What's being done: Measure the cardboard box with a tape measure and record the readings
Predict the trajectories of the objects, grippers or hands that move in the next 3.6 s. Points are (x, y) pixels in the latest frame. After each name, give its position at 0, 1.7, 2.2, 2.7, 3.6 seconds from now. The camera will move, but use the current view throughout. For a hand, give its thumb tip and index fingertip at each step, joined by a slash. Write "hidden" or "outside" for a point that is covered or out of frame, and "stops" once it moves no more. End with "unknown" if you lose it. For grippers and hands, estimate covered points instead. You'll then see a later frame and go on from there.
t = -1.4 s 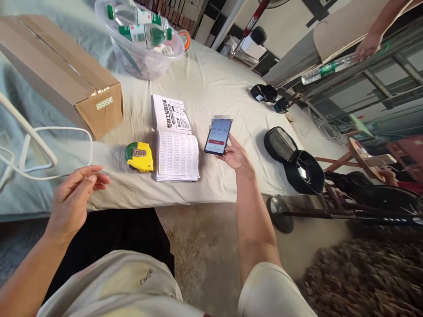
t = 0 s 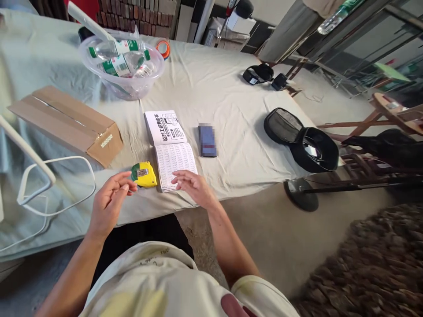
brown cardboard box: (68, 126) (82, 119) (94, 121) (99, 121) (99, 121)
left hand: (128, 184)/(130, 174) (45, 124)/(35, 118) (57, 123)/(53, 123) (94, 163)/(67, 149) (154, 185)/(155, 192)

